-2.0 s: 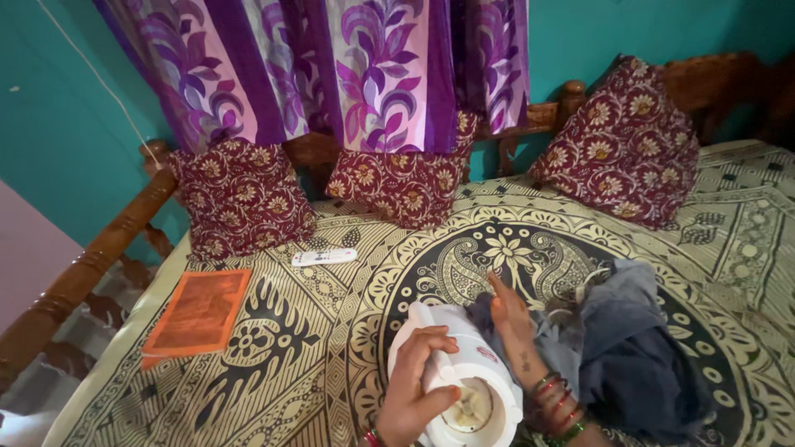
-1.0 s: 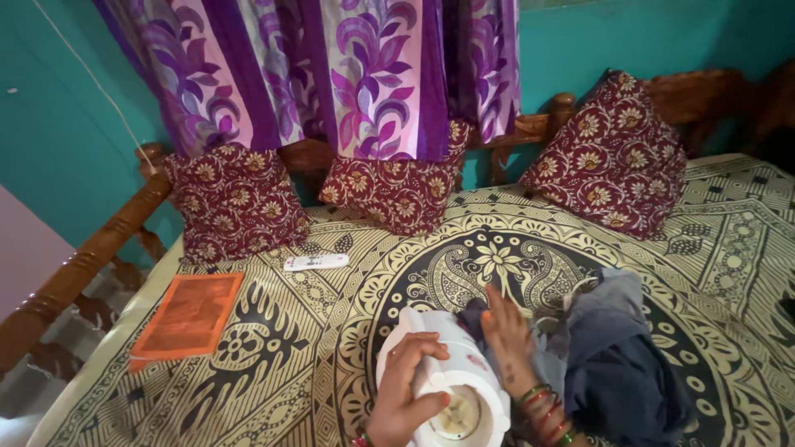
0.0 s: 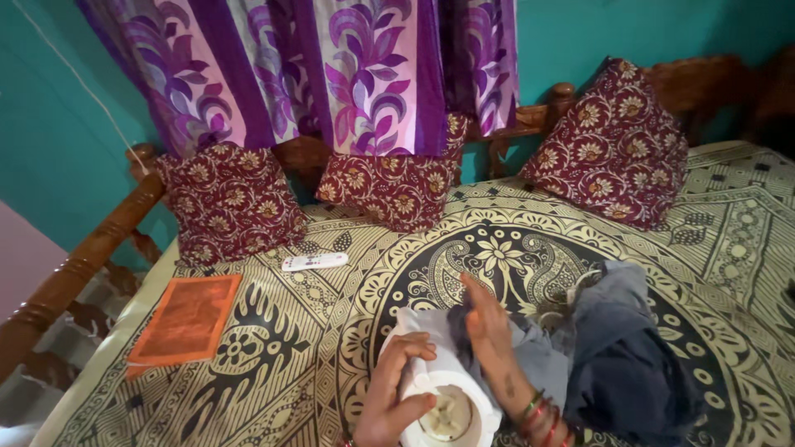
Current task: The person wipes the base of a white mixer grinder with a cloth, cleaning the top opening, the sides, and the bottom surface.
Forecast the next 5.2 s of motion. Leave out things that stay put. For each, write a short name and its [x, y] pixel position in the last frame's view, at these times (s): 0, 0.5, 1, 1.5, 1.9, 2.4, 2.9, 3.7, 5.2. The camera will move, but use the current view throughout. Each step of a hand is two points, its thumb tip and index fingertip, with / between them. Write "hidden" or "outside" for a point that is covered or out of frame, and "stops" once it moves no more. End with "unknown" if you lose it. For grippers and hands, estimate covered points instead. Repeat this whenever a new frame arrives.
white mixer grinder base: [440, 377] [446, 377] [448, 378] [443, 375] [446, 377] [452, 379] [459, 379] [454, 377] [445, 377]
left hand: [432, 403]/[431, 358] [439, 402]/[436, 358] [445, 403]/[440, 358] [435, 401]/[432, 357] [440, 404]/[436, 359] [444, 417]/[445, 367] [453, 418]/[449, 370] [435, 386]/[434, 346] [410, 404]/[414, 356]
right hand: [470, 309]/[469, 272] [474, 314]/[474, 280] [484, 318]/[492, 290] [471, 308]/[468, 276] [468, 311]/[465, 285] [465, 314]/[459, 284] [489, 319]/[474, 327] [489, 328]/[496, 334] [493, 330]/[501, 339]

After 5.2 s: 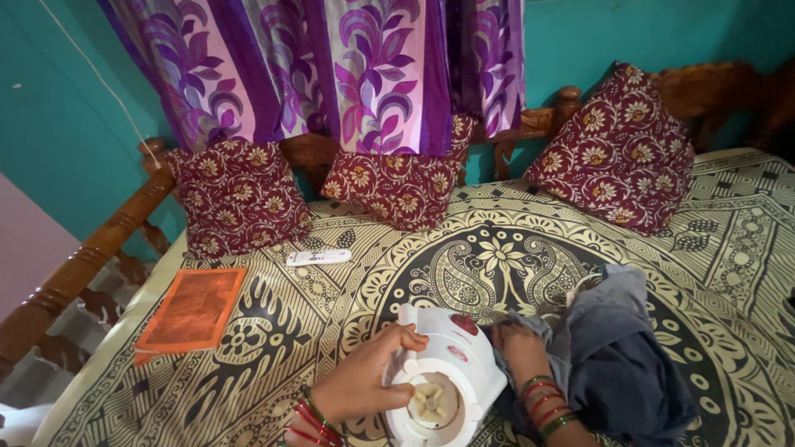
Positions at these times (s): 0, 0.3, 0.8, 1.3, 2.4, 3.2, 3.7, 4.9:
white mixer grinder base: [445, 370] [443, 369] [425, 370] [413, 366] [422, 368] [429, 363] [433, 363] [431, 370]
grey-blue cloth: [559, 353] [560, 352] [556, 352] [515, 360] [532, 368] [551, 357] [548, 351] [544, 353]
left hand: [410, 395]/[415, 349] [398, 391]/[406, 348] [360, 384]/[375, 345] [355, 363]/[366, 328] [399, 341]/[399, 315] [418, 361]/[409, 328] [435, 389]/[425, 350] [420, 428]/[405, 385]
right hand: [495, 330]/[503, 338] [496, 328]/[503, 337] [492, 328]/[497, 331] [516, 299]/[530, 313] [482, 322]/[467, 295] [515, 317]/[505, 310] [471, 322]/[468, 295] [474, 316]/[468, 290]

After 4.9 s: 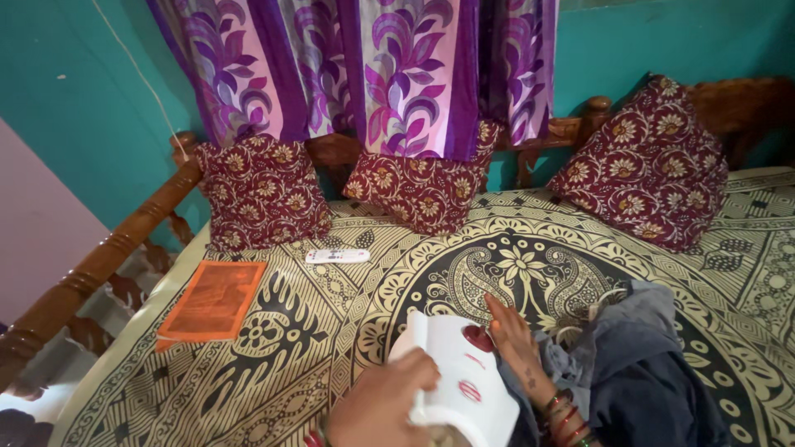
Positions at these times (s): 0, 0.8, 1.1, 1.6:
white mixer grinder base: [455, 375] [417, 374] [424, 371] [448, 360]
grey-blue cloth: [566, 368] [556, 381] stops
left hand: [442, 432]/[428, 388] [367, 361]/[367, 338] [382, 338]/[383, 317] [440, 335]/[428, 298]
right hand: [495, 324]/[490, 298] [502, 355]/[507, 353] [502, 353]/[510, 352] [512, 347]/[506, 344]

